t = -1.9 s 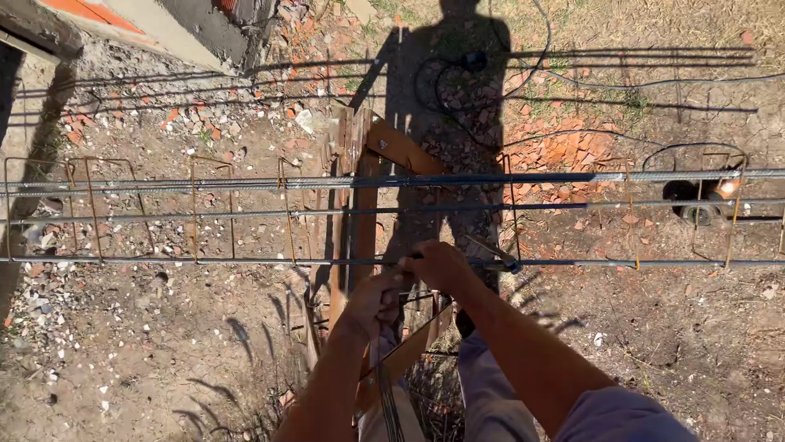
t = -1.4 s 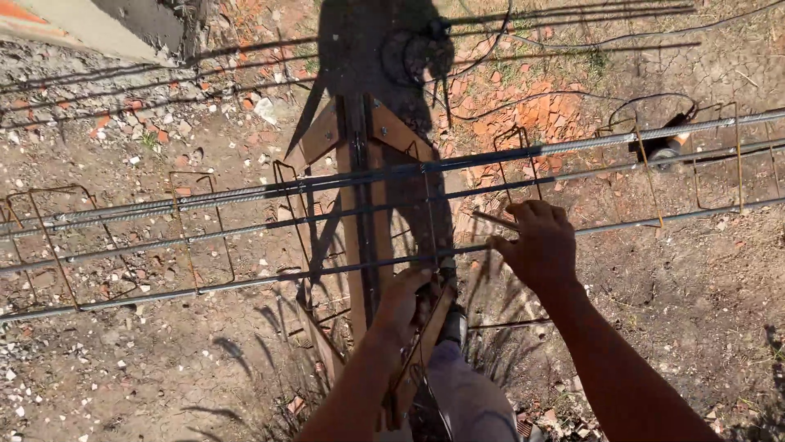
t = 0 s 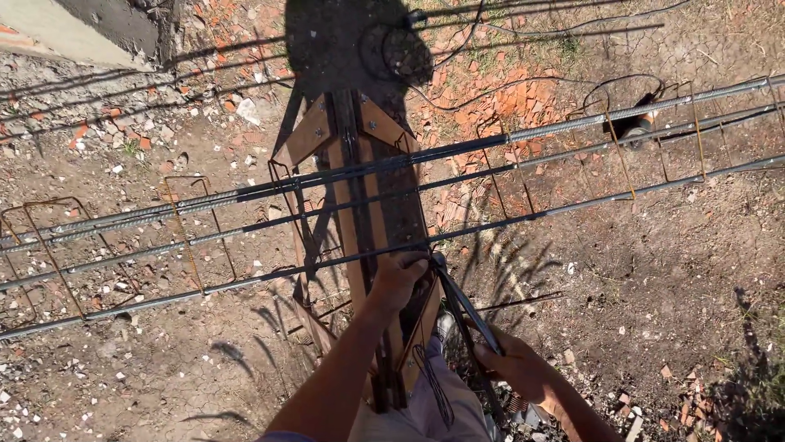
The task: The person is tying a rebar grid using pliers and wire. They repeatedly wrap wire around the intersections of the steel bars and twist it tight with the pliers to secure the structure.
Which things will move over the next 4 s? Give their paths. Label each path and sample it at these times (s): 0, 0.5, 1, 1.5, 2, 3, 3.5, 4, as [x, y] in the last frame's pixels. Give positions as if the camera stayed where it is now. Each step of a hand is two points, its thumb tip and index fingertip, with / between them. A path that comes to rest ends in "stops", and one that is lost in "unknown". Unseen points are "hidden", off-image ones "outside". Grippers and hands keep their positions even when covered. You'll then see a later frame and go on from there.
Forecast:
long steel pliers: [469, 322] [455, 321] [452, 310] [453, 334] [457, 327] [444, 302] [454, 333] [450, 311]
left hand: [425, 261]/[430, 256] [424, 262]/[431, 258] [456, 268]/[448, 278] [451, 274]/[448, 288] [426, 229]/[422, 226] [485, 301]/[462, 309] [466, 314]/[462, 324] [476, 311]/[457, 312]
right hand: [477, 348]/[464, 325] [453, 335]/[455, 354] [444, 360]/[455, 351] [453, 388]/[435, 385] [446, 369]/[464, 381] [459, 363]/[459, 368] [450, 381]/[459, 391] [465, 367]/[472, 381]

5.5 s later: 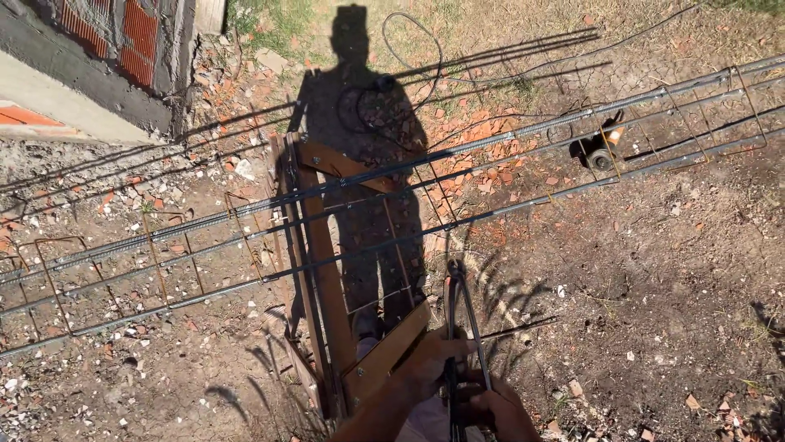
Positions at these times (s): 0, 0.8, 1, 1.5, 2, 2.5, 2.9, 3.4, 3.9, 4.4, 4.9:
long steel pliers: [462, 338] outside outside [578, 358] [578, 345] [557, 273] [526, 215] [486, 212] [485, 215] [484, 216] [476, 203]
bundle of thin tie wire: [442, 383] [462, 400] [478, 424] [462, 439] [426, 423] [473, 356] [449, 322] [438, 282] [447, 259] [447, 255] [447, 253]
left hand: [476, 346]/[463, 343] [515, 361]/[488, 365] [549, 385]/[512, 377] [521, 407]/[510, 421] [485, 380]/[487, 402] [494, 322]/[505, 329] [452, 308]/[459, 304] [442, 257]/[439, 242] [455, 234]/[454, 225] [455, 228]/[454, 227] [454, 226]/[452, 229]
right hand: [478, 400]/[462, 379] outside [772, 349]/[777, 363] [555, 333]/[557, 326] [555, 319]/[552, 324] [526, 259]/[529, 263] [490, 208]/[503, 211] [455, 212]/[462, 209] [450, 215]/[458, 210] [448, 216]/[456, 207] [454, 182]/[453, 193]

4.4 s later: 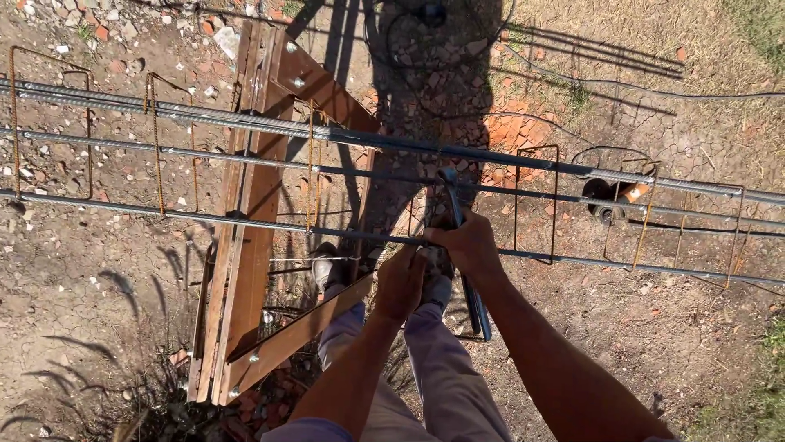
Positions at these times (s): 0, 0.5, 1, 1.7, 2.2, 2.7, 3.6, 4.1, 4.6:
long steel pliers: [465, 252] [464, 237] [444, 255] [474, 279] [453, 274] [446, 274] [456, 277] stops
bundle of thin tie wire: [402, 276] [403, 274] [375, 276] [373, 274] [367, 274] [367, 278] [402, 284] [418, 301] [411, 299]
left hand: [426, 250]/[426, 246] [425, 248]/[422, 248] [419, 253]/[417, 253] [425, 249]/[416, 251] [424, 246]/[416, 252] [422, 248]/[415, 253] [424, 258]/[417, 246] [441, 285]/[417, 256] [436, 265]/[423, 270]
right hand: [425, 232]/[439, 223] [450, 200]/[442, 211] [433, 264]/[442, 258] [445, 252]/[444, 255] [438, 238]/[440, 238] [445, 221]/[444, 236] [419, 252]/[427, 247] [420, 246]/[434, 241] [417, 253]/[428, 248]

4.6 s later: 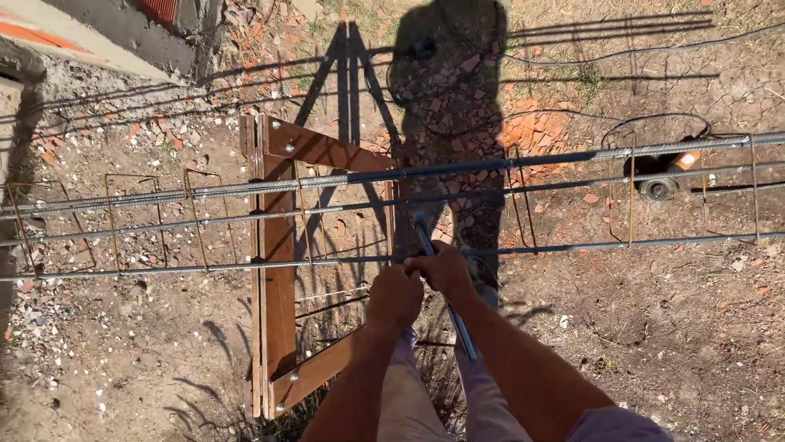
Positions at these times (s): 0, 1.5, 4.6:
long steel pliers: [443, 282] [414, 348] [393, 337]
bundle of thin tie wire: [402, 307] [376, 344] hidden
left hand: [417, 273]/[412, 280] [399, 278]/[400, 279] [410, 311]/[408, 322]
right hand: [404, 266]/[418, 260] [413, 357]/[408, 339] unknown

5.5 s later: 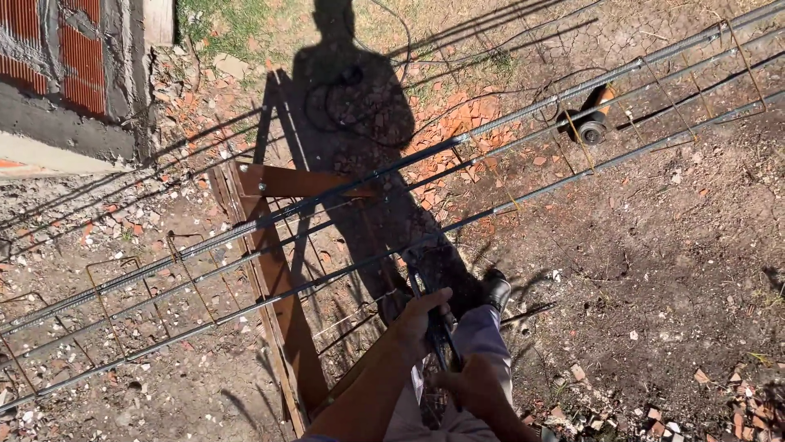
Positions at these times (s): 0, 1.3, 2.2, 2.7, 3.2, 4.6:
long steel pliers: [433, 325] [537, 287] [687, 233] [737, 215] outside [561, 179]
bundle of thin tie wire: hidden [477, 339] [608, 282] [656, 312] [603, 337] [471, 302]
left hand: [448, 289]/[443, 304] [508, 307]/[513, 309] [645, 281]/[639, 274] [699, 290]/[684, 295] [621, 263]/[624, 282] [478, 295]/[481, 292]
right hand: [434, 380]/[454, 383] [514, 272]/[524, 296] [662, 219]/[660, 226] [702, 204]/[703, 210] [763, 189]/[753, 196] [533, 185]/[533, 183]

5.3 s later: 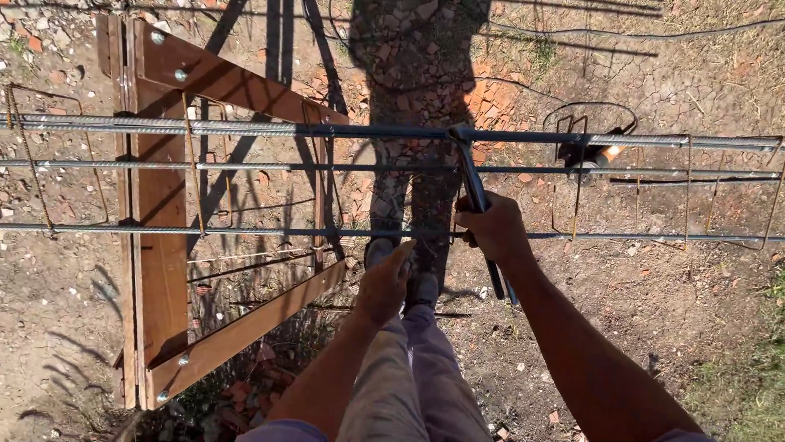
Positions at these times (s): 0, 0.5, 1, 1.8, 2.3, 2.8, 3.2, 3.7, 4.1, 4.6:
long steel pliers: [482, 212] [485, 204] [490, 207] [488, 232] [462, 239] [473, 227] [505, 245] [480, 239] [477, 249] [472, 253]
bundle of thin tie wire: [399, 273] [424, 258] [432, 253] [437, 250] [435, 249] stops
left hand: [407, 267]/[416, 242] [441, 244]/[447, 222] [446, 242]/[449, 227] [448, 243]/[448, 230] [450, 244]/[448, 227] [451, 241]/[445, 232] [448, 237]/[443, 229] [444, 235]/[442, 226] [445, 236]/[444, 225] [440, 246]/[443, 230]
right hand: [457, 218]/[461, 210] [456, 211]/[463, 198] [457, 201]/[467, 202] [462, 223]/[465, 225] [457, 254]/[471, 251] [471, 258]/[478, 233] [479, 244]/[473, 229] [460, 229]/[453, 228] [468, 220]/[456, 216] [471, 212]/[453, 225]

